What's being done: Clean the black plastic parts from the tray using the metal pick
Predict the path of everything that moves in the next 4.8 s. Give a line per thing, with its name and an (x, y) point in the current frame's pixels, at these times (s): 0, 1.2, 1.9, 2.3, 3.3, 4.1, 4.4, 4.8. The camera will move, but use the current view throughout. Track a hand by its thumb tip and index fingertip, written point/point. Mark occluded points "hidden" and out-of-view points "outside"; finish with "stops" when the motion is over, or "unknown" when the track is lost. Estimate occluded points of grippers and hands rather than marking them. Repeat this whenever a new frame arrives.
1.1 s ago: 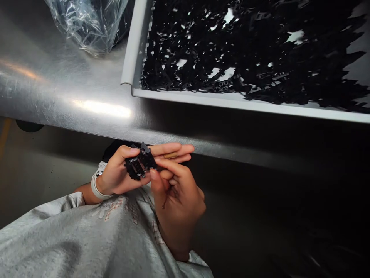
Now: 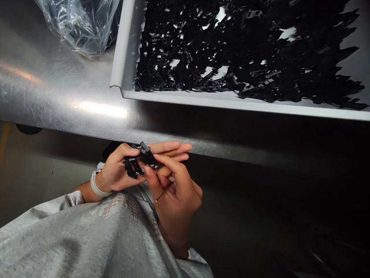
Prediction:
thin metal pick: (161, 195) (174, 195) (147, 197) (147, 199) (141, 200) (146, 222) (149, 225) (154, 229)
handful of curved black plastic parts: (139, 160) (145, 162) (141, 154) (142, 151) (141, 149) (137, 159) (137, 162) (137, 162)
left hand: (139, 151)/(182, 138) (142, 145)/(178, 139) (139, 138)/(165, 130) (135, 136)/(159, 123) (137, 132)/(155, 111) (130, 141)/(151, 116) (129, 146)/(155, 118) (124, 147)/(146, 114)
right hand: (148, 163)/(149, 157) (159, 164)/(159, 162) (132, 173)/(139, 164) (138, 171)/(137, 166) (144, 181)/(137, 179) (134, 186)/(130, 175) (138, 189)/(133, 177) (143, 188)/(134, 179)

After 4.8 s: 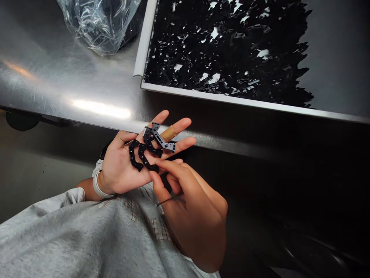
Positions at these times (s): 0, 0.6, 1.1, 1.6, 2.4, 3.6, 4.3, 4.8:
thin metal pick: (168, 200) (172, 203) (162, 197) (179, 183) (182, 185) (198, 170) (250, 138) (257, 163)
handful of curved black plastic parts: (149, 148) (150, 149) (131, 141) hidden hidden hidden hidden hidden
small bunch of curved black plastic parts: hidden hidden hidden hidden hidden outside (231, 38) (188, 81)
left hand: (140, 131)/(158, 106) (137, 133)/(172, 114) (127, 126)/(133, 122) outside (168, 89)/(180, 90) outside unknown
right hand: (156, 168)/(149, 160) (157, 173)/(156, 166) (149, 172)/(148, 161) (168, 165)/(164, 159) (179, 167)/(169, 167) (190, 151)/(178, 153) (210, 94)/(232, 72) (194, 120)/(218, 99)

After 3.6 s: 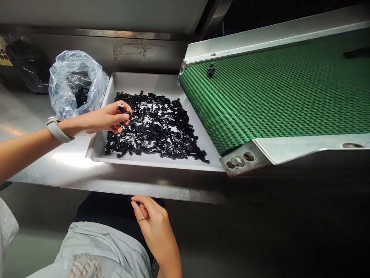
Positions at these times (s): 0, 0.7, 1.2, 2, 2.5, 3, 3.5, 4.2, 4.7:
thin metal pick: (143, 219) (136, 193) (143, 209) (148, 201) (135, 201) (140, 209) (135, 211) (136, 212) (134, 188)
small bunch of curved black plastic parts: (123, 114) (112, 153) (105, 165) (124, 187) (118, 191) (118, 188) (110, 188) (104, 188) (108, 192)
left hand: (129, 116)/(130, 112) (119, 152)/(119, 148) (94, 165)/(111, 164) (113, 197)/(119, 199) (109, 199)/(111, 198) (103, 180)/(111, 190) (98, 186)/(102, 204) (94, 181)/(102, 193) (100, 189)/(108, 200)
right hand: (135, 201)/(129, 204) (118, 169)/(124, 160) (117, 182)/(125, 171) (128, 181)/(125, 182) (114, 187)/(112, 191) (124, 189)/(125, 184) (114, 191)/(109, 188) (118, 194)/(120, 188) (115, 186)/(116, 183)

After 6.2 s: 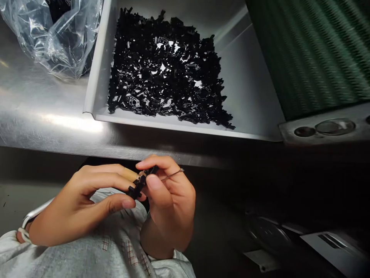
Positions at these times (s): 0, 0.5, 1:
thin metal pick: (173, 175) (173, 180) (164, 170)
left hand: (132, 200)/(152, 203) (132, 204)/(152, 205) (131, 191)/(147, 202)
right hand: (149, 171)/(140, 167) (146, 182)/(133, 165) (149, 166)/(128, 149)

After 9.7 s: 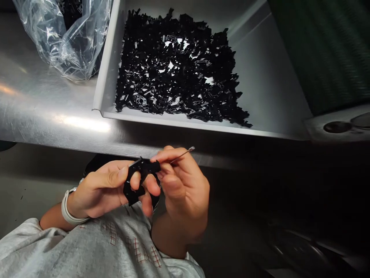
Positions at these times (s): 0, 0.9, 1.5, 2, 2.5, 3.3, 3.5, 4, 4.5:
thin metal pick: (181, 156) (183, 159) (176, 166) (175, 162) (178, 155) (158, 165) (159, 169) (167, 169) (169, 172)
small bunch of curved black plastic parts: (141, 177) (146, 181) (147, 185) (146, 183) (143, 177) (137, 159) (138, 160) (139, 161) (140, 165)
left hand: (133, 169)/(133, 189) (137, 171)/(138, 191) (146, 178)/(145, 200) (145, 175)/(144, 197) (139, 166)/(142, 184) (137, 154)/(135, 169) (140, 154)/(135, 165) (140, 156)/(133, 166) (138, 158)/(137, 171)
right hand: (165, 165)/(160, 165) (159, 172)/(153, 169) (157, 184)/(155, 181) (148, 176)/(153, 181) (159, 159)/(149, 164) (132, 174)/(143, 162) (133, 175)/(143, 159) (144, 165)/(148, 166) (147, 172)/(150, 169)

